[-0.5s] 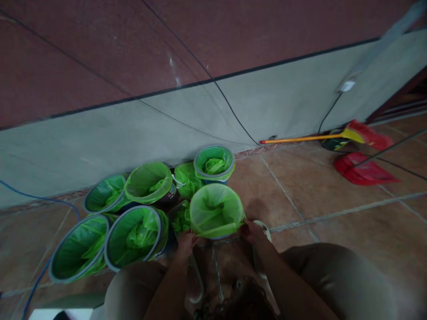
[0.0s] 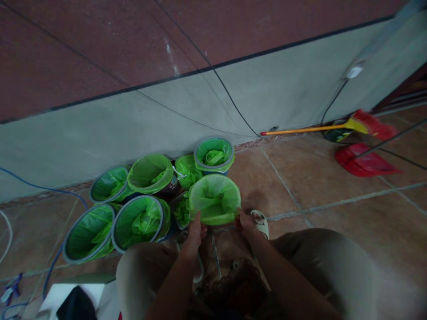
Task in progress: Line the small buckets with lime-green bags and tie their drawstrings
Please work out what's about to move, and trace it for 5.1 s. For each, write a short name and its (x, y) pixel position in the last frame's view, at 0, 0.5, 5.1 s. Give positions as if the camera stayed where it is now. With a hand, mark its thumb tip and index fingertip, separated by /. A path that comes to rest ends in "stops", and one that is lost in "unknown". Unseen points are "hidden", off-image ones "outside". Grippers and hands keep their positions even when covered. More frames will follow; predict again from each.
left hand: (199, 213)/(202, 220) (205, 226)/(202, 225) (228, 194)/(229, 194)

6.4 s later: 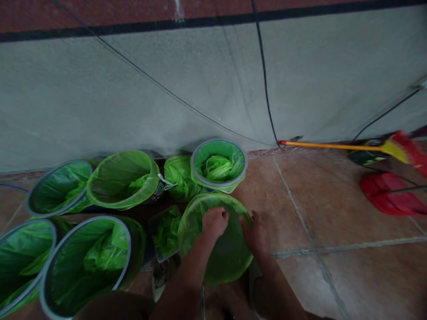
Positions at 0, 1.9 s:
left hand: (225, 213)/(225, 216) (198, 207)/(200, 201)
right hand: (244, 217)/(252, 210) (238, 206)/(234, 205)

